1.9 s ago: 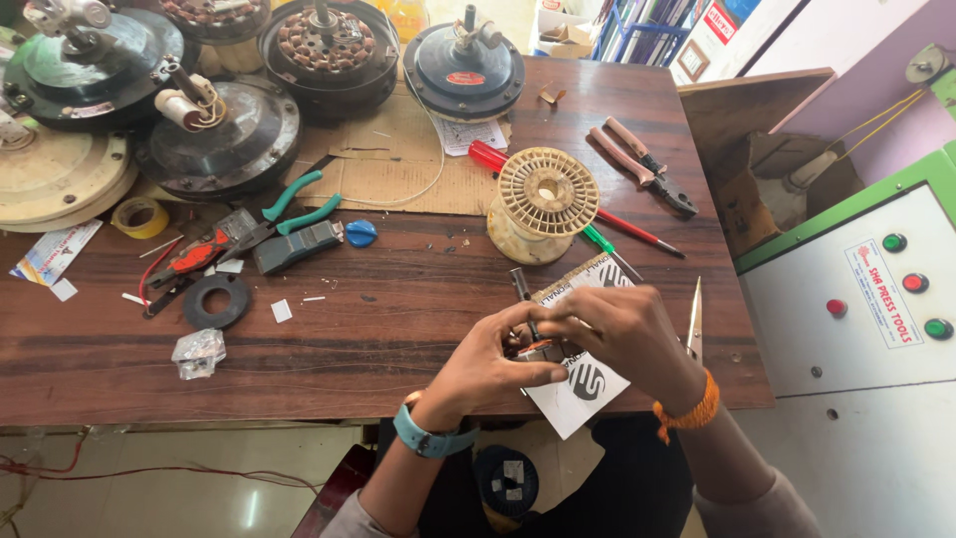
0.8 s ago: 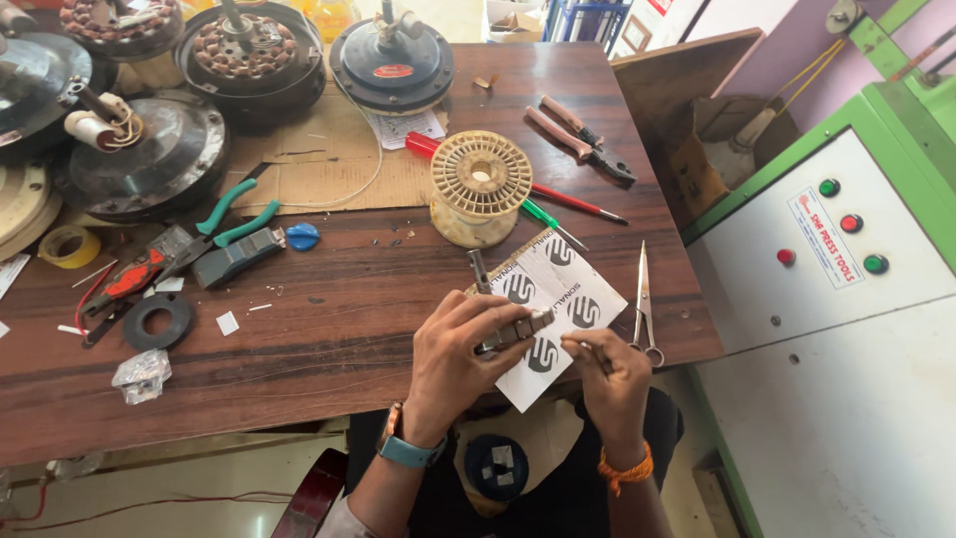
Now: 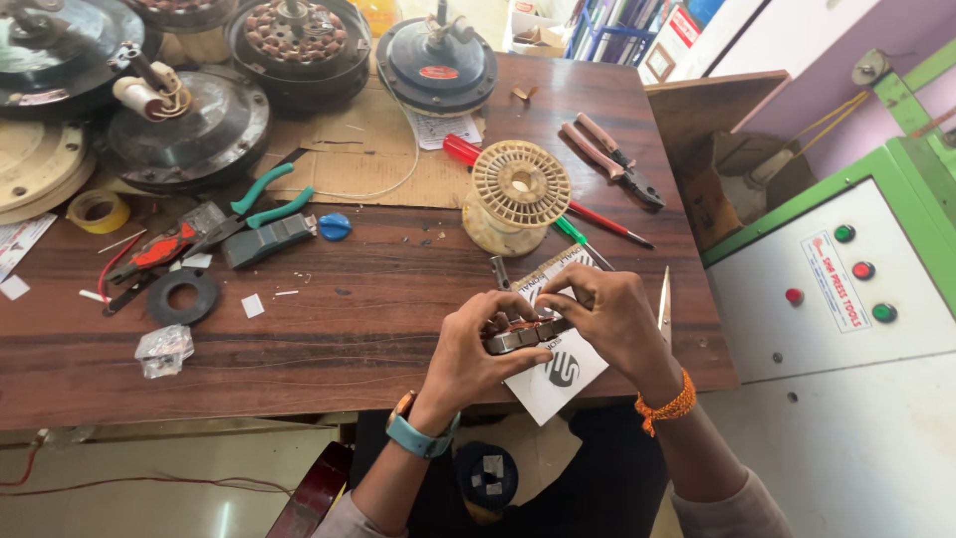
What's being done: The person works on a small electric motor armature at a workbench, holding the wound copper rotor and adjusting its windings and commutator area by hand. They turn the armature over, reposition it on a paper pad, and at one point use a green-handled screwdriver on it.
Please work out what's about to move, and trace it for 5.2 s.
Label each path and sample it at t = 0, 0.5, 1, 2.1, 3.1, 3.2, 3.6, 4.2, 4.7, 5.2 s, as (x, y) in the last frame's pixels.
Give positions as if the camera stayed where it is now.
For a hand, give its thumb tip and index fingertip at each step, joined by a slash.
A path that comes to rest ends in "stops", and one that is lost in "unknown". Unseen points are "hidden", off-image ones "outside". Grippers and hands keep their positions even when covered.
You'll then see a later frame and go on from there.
copper-wound motor armature: (526, 335) (528, 351) (521, 314) (536, 336) (517, 326) (519, 327) (514, 325) (521, 336) (521, 336) (519, 328)
left hand: (549, 354)/(534, 310) (557, 387)/(551, 336) (536, 327)/(526, 298) (549, 351)/(551, 317) (527, 342)/(529, 307) (525, 345)/(530, 310) (522, 342)/(525, 310) (530, 353)/(535, 321) (540, 362)/(527, 297) (531, 344)/(528, 313)
right hand: (543, 298)/(547, 289) (523, 288)/(531, 277) (556, 350)/(557, 342) (583, 318)/(591, 318) (603, 326)/(601, 321) (601, 313)/(602, 309) (592, 303)/(591, 295) (558, 283)/(559, 274) (512, 281)/(516, 270) (552, 335)/(561, 327)

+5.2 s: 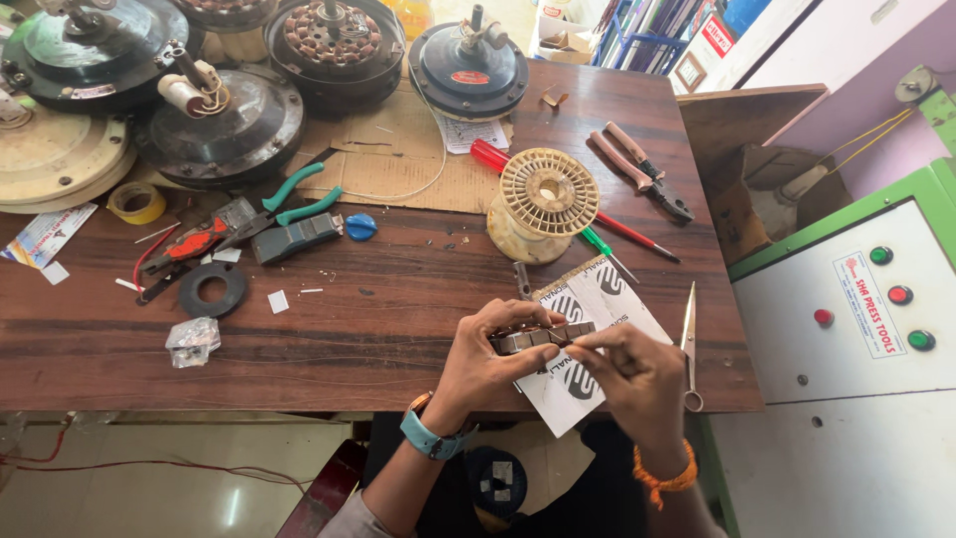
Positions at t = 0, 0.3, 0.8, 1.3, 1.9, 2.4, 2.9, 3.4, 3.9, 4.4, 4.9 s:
copper-wound motor armature: (541, 338) (539, 341) (555, 355) (552, 355) (543, 354) (544, 335) (551, 339) (545, 337) (546, 346) (539, 351) (538, 333)
left hand: (552, 354)/(550, 322) (553, 358)/(546, 327) (571, 371)/(573, 335) (569, 379)/(560, 325) (570, 381)/(565, 339) (557, 350)/(556, 320) (573, 354)/(552, 313) (562, 352)/(558, 320) (567, 361)/(565, 325) (559, 374)/(558, 318) (548, 348)/(545, 315)
right hand: (573, 347)/(583, 339) (552, 378)/(560, 379) (608, 366)/(615, 363) (577, 322)/(583, 317) (572, 328)/(577, 316) (568, 375)/(570, 371) (564, 405)/(553, 403) (619, 347)/(618, 341) (586, 301)/(592, 291) (556, 311)/(558, 300) (564, 354)/(566, 351)

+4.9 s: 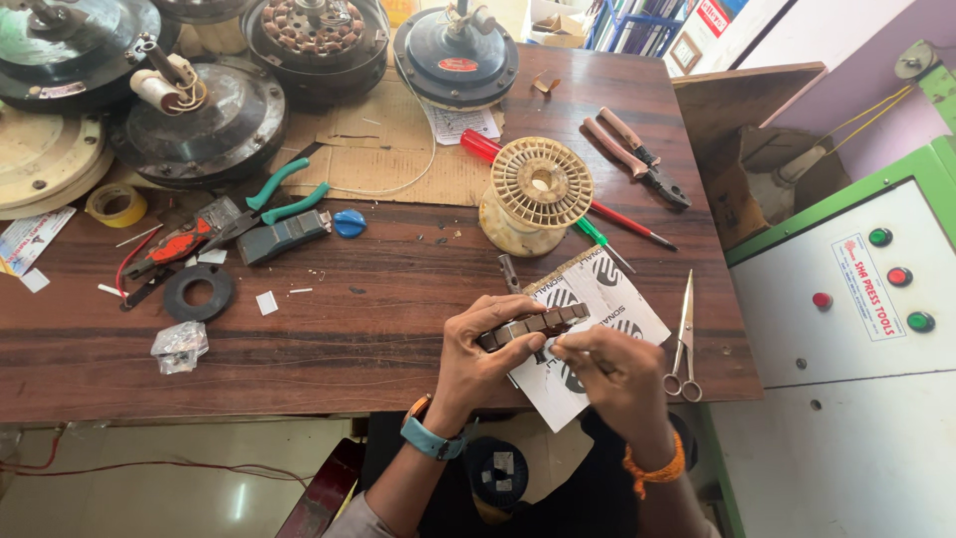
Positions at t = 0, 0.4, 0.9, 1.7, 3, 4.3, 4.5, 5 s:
copper-wound motor armature: (533, 326) (550, 341) (548, 339) (551, 344) (538, 325) (544, 344) (540, 352) (535, 330)
left hand: (544, 341)/(540, 308) (575, 351)/(552, 308) (568, 351)/(560, 321) (571, 355)/(565, 324) (552, 342)/(540, 308) (562, 375)/(540, 300) (553, 393)/(554, 309) (544, 347)/(544, 318)
right hand: (561, 346)/(562, 343) (543, 368)/(543, 364) (603, 336)/(603, 332) (589, 303)/(587, 295) (540, 363)/(540, 355) (554, 294)/(558, 284) (540, 291)/(542, 280) (566, 338)/(575, 331)

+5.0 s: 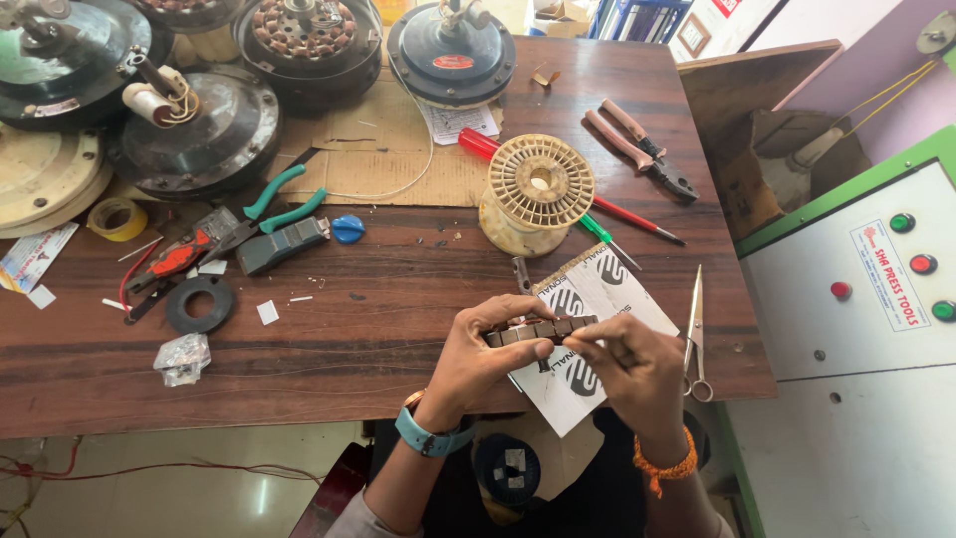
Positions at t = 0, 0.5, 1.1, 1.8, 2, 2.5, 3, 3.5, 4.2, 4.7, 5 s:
copper-wound motor armature: (539, 332) (536, 320) (542, 330) (529, 320) (525, 323) (521, 326) (517, 326) (517, 327) (530, 329) (528, 325) (526, 322)
green-handled screwdriver: (608, 239) (608, 239) (608, 239) (671, 260) (651, 347) (600, 340) (592, 323) (601, 323) (618, 344) (615, 377) (669, 313)
left hand: (548, 349)/(547, 318) (543, 332)/(539, 296) (561, 349)/(555, 308) (547, 337)/(538, 296) (540, 342)/(531, 301) (535, 343)/(523, 303) (533, 340)/(523, 302) (535, 345)/(527, 304) (544, 348)/(536, 305) (542, 346)/(532, 304) (535, 335)/(526, 300)
right hand: (571, 338)/(580, 331) (548, 368)/(550, 369) (570, 405)/(573, 401) (647, 264)/(656, 252) (645, 360)/(661, 332) (591, 356)/(609, 324) (581, 334)/(589, 310) (586, 330)/(591, 311) (600, 347)/(608, 327) (600, 381)/(606, 360) (642, 323)/(642, 311)

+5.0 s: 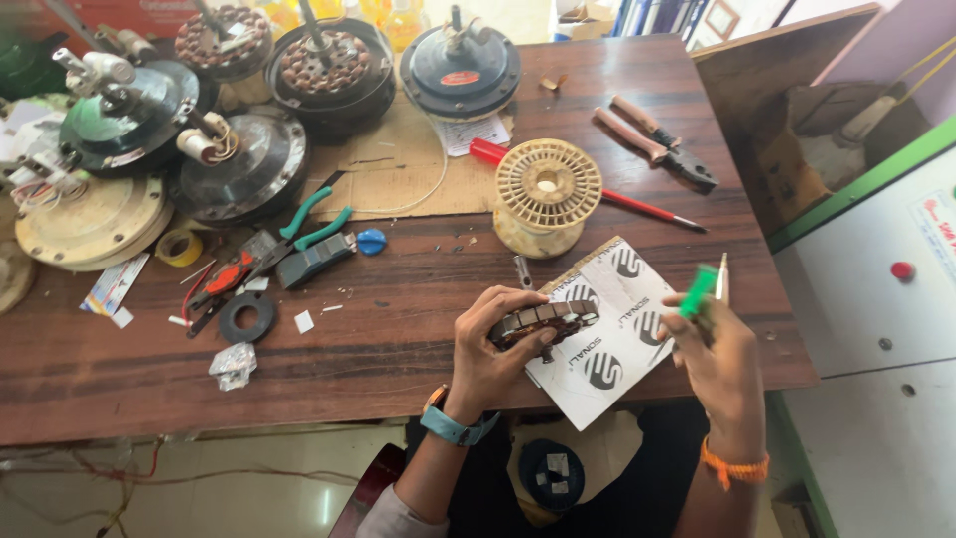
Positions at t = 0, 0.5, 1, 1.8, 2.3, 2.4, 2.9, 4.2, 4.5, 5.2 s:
copper-wound motor armature: (544, 320) (551, 335) (564, 309) (568, 313) (558, 291) (560, 282) (553, 281) (564, 290) (549, 288) (545, 291)
green-handled screwdriver: (690, 303) (611, 266) stops
white printed paper pad: (602, 329) (602, 329) (602, 329) (575, 373) (585, 345) stops
left hand: (553, 332)/(543, 298) (559, 354)/(555, 309) (569, 319)/(545, 257) (562, 309)/(564, 296) (533, 314)/(524, 307) (534, 335)/(526, 327) (591, 403)/(588, 395) (577, 323)/(565, 269) (528, 316)/(547, 275) (514, 315)/(559, 275)
right hand: (667, 316)/(669, 304) (607, 341)/(606, 314) (597, 345)/(609, 318) (569, 366)/(578, 333) (589, 336)/(587, 319) (594, 338)/(588, 327) (607, 299)/(582, 283) (634, 297)/(608, 298) (681, 290)/(646, 275) (595, 314)/(582, 302)

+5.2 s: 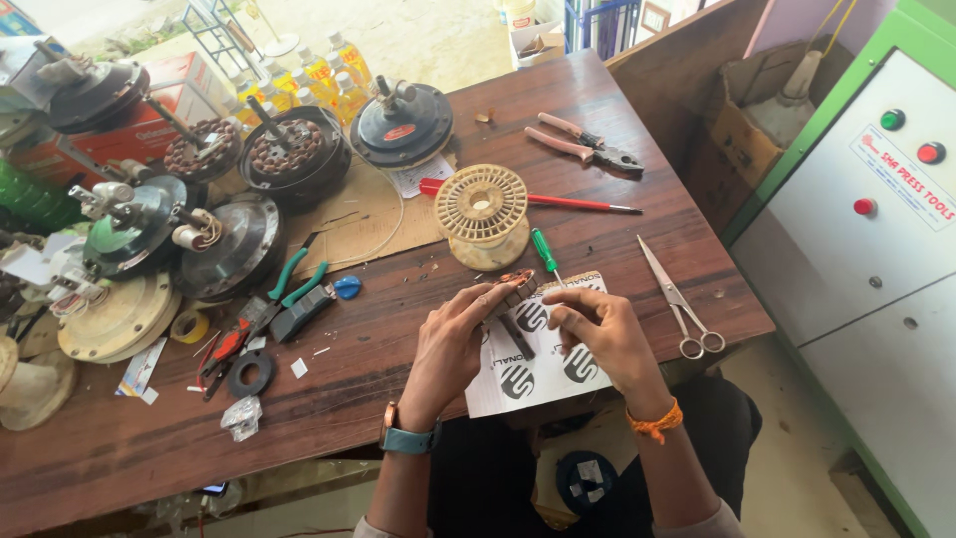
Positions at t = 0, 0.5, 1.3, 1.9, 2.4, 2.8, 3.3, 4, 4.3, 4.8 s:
left hand: (483, 325)/(511, 280) (489, 333)/(514, 283) (533, 319)/(510, 294) (528, 315)/(512, 296) (529, 314)/(516, 293) (525, 302)/(508, 275) (515, 296)/(518, 282) (503, 310)/(510, 300) (512, 307)/(510, 294) (532, 315)/(520, 281)
right hand: (556, 309)/(546, 301) (553, 298)/(551, 299) (563, 328)/(559, 326) (554, 285)/(557, 279) (541, 277)/(544, 271) (511, 269)/(518, 260) (505, 286)/(515, 275) (533, 334)/(540, 326) (536, 335)/(541, 339) (576, 349)/(582, 348)

